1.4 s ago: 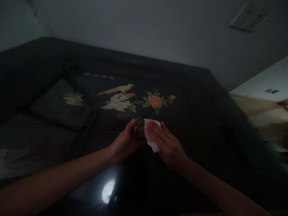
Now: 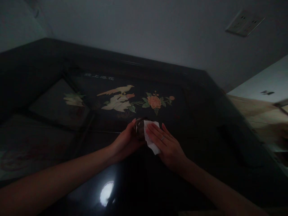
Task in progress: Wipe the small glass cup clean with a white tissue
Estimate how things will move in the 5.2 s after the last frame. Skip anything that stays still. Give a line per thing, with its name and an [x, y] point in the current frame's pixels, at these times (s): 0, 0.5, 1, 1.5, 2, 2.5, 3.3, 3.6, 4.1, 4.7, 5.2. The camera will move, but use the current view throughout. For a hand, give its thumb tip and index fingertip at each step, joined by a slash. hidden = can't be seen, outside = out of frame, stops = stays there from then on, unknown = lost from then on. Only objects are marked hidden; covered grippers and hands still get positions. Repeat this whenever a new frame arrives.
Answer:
white tissue: [153, 136] [152, 142] [151, 140] [146, 133] [147, 131] [145, 143] [152, 147] [158, 138] [147, 124] [151, 146] [181, 129]
right hand: [156, 145]/[146, 130] [155, 151]/[144, 138] [154, 150]/[142, 137] [147, 143]/[136, 127] [147, 141]/[138, 126] [149, 152]/[136, 140] [157, 155]/[143, 143] [161, 148]/[153, 132] [147, 135]/[138, 119] [154, 155]/[141, 143] [184, 125]/[175, 119]

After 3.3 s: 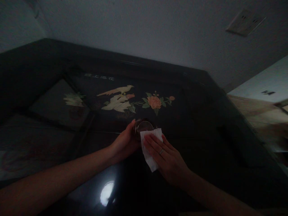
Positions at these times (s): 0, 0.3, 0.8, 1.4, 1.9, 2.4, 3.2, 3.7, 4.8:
small glass cup: [144, 129] [143, 130] [142, 130] [145, 129] [144, 129] [152, 134] [203, 109] [198, 113] [197, 115]
white tissue: [152, 148] [158, 139] [147, 125] [151, 146] [181, 130] [185, 136] [190, 144] [189, 143] [189, 141]
left hand: [137, 120]/[149, 124] [137, 120]/[149, 122] [137, 120]/[148, 119] [138, 120]/[150, 124] [137, 120]/[148, 120] [150, 136]/[151, 120] [206, 118]/[202, 93] [197, 120]/[199, 102] [196, 124]/[200, 101]
right hand: [157, 155]/[143, 143] [161, 149]/[153, 133] [147, 135]/[138, 120] [154, 155]/[141, 144] [184, 125]/[175, 119] [189, 128]/[185, 124] [198, 133]/[193, 131] [198, 133]/[192, 129] [197, 131]/[193, 128]

